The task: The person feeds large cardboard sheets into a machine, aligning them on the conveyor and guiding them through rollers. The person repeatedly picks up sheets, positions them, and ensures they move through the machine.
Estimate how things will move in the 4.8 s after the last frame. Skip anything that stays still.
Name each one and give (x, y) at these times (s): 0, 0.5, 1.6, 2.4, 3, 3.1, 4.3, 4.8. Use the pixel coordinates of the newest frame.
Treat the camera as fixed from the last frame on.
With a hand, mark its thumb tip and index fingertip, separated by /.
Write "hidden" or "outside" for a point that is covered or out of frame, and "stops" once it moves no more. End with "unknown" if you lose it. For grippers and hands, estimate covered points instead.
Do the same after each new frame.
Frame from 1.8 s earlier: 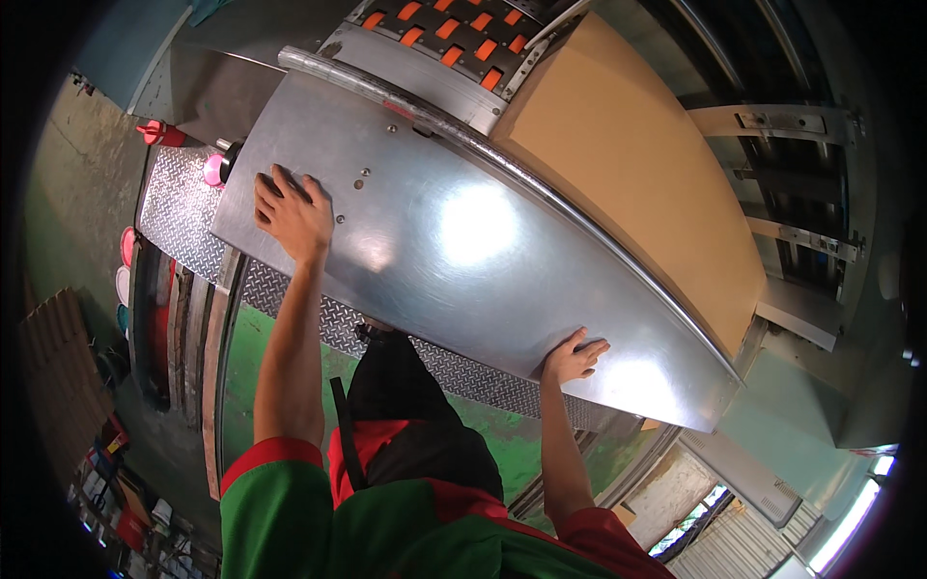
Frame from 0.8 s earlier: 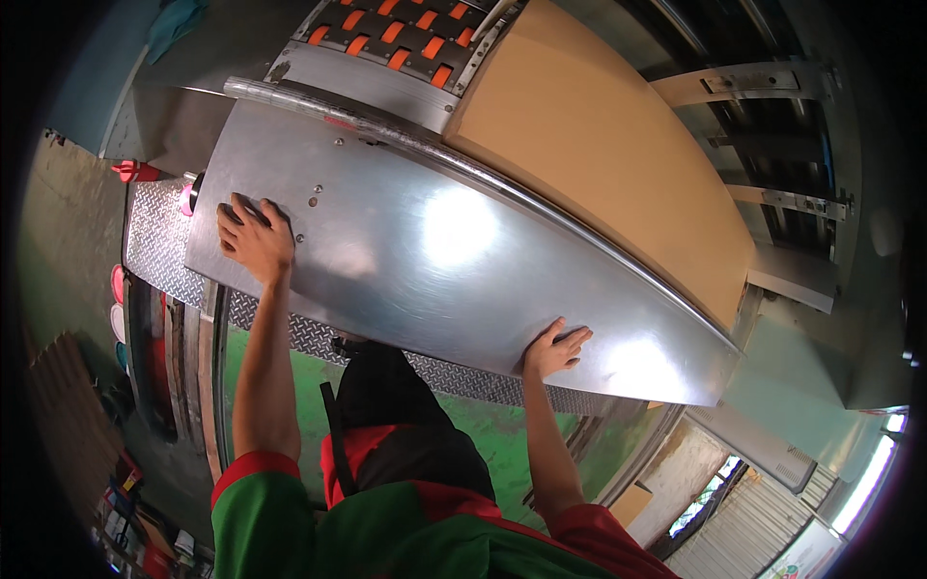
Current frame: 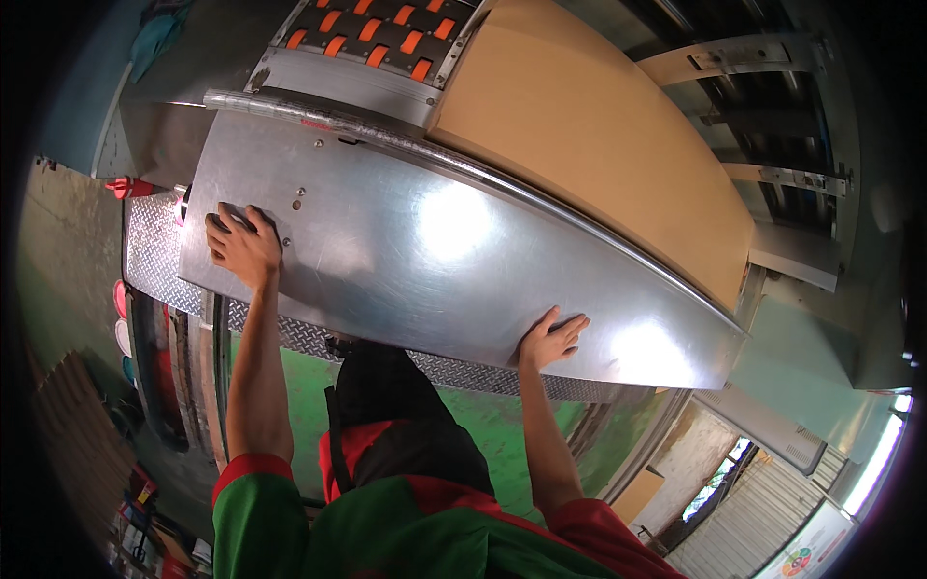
stack of brown cardboard sheets: hidden hidden hidden hidden (682, 544) (682, 544) (682, 544) (781, 508)

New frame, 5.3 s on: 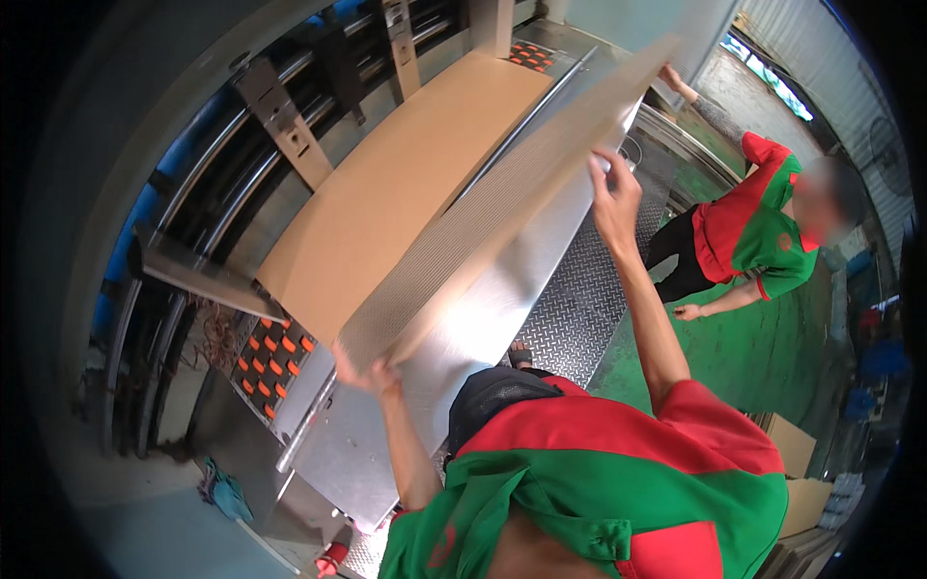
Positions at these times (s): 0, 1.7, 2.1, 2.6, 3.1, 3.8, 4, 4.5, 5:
stack of brown cardboard sheets: (514, 203) (442, 267) (444, 264) (441, 264) (431, 279) (408, 254) (404, 243) (417, 212) (410, 200)
left hand: (374, 355)/(357, 333) (345, 392)/(347, 372) (354, 393)/(357, 373) (367, 441)/(347, 410) (366, 437)/(345, 412) (242, 501)/(210, 460) (229, 528)/(194, 485) (217, 504)/(191, 467) (210, 401)/(228, 400)
right hand: (593, 162)/(596, 152) (533, 80)/(540, 66) (537, 85)/(536, 71) (534, 90)/(533, 75) (536, 85)/(528, 81) (573, 112)/(581, 104) (505, 197)/(501, 217) (497, 218)/(459, 214) (496, 230)/(473, 248)

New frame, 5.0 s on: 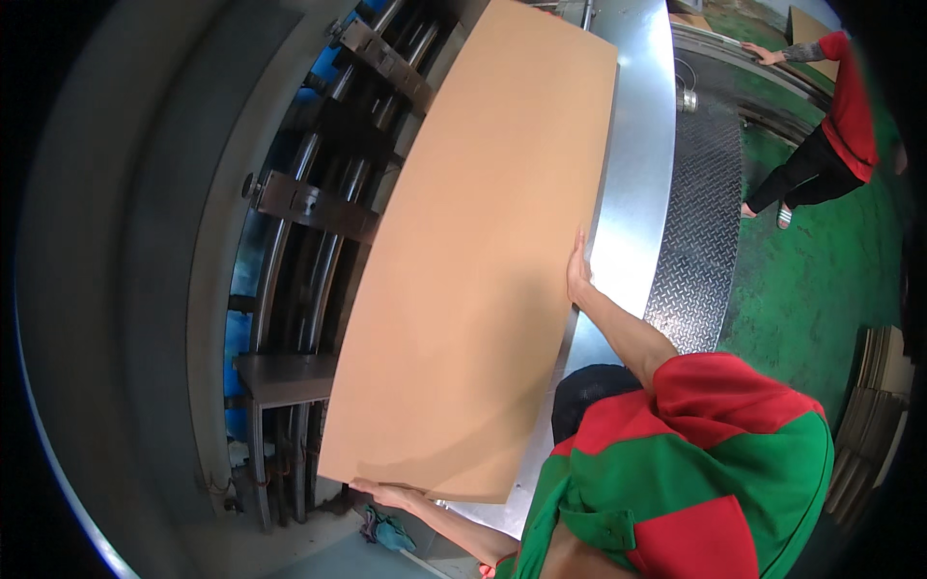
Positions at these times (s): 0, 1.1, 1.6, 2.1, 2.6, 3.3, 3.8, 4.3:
stack of brown cardboard sheets: (478, 253) (498, 234) (481, 242) (477, 225) (477, 208) (458, 202) (465, 213) (459, 233)
left hand: (353, 484)/(370, 472) (488, 444)/(510, 441) (483, 432)/(502, 424) (476, 428)/(484, 416) (420, 424)/(430, 412) (402, 393)/(411, 383) (423, 383)/(431, 381) (443, 392)/(449, 382)
right hand: (582, 232)/(567, 253) (580, 184)/(595, 217) (561, 172)/(578, 202) (554, 175)/(573, 198) (535, 167)/(551, 184) (503, 179)/(543, 184) (517, 181)/(534, 191) (509, 204)/(513, 209)

